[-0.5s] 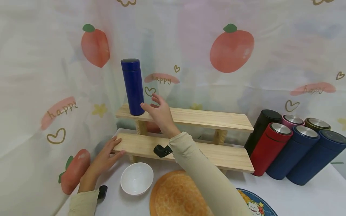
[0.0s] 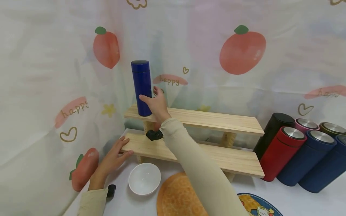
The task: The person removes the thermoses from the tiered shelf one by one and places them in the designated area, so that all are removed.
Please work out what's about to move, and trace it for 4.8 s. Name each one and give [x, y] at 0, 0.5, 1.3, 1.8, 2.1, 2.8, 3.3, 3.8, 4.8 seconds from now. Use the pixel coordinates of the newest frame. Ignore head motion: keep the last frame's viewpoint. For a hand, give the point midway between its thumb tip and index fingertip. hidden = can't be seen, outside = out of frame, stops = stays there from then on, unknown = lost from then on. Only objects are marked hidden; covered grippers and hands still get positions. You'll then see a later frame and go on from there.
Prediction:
glossy royal blue thermos: [142, 88] [142, 88] [145, 90] [156, 96] [165, 104] [192, 119] [213, 131] [233, 140] [289, 148]
right hand: [154, 90] [151, 90] [153, 93] [163, 101] [171, 108] [198, 124] [218, 135] [237, 143] [295, 152]

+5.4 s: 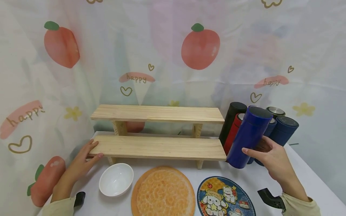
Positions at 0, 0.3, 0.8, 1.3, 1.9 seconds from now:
glossy royal blue thermos: [249, 137] [247, 141] [244, 148] [245, 152] [243, 152]
right hand: [255, 140] [254, 143] [251, 148] [250, 150] [249, 150]

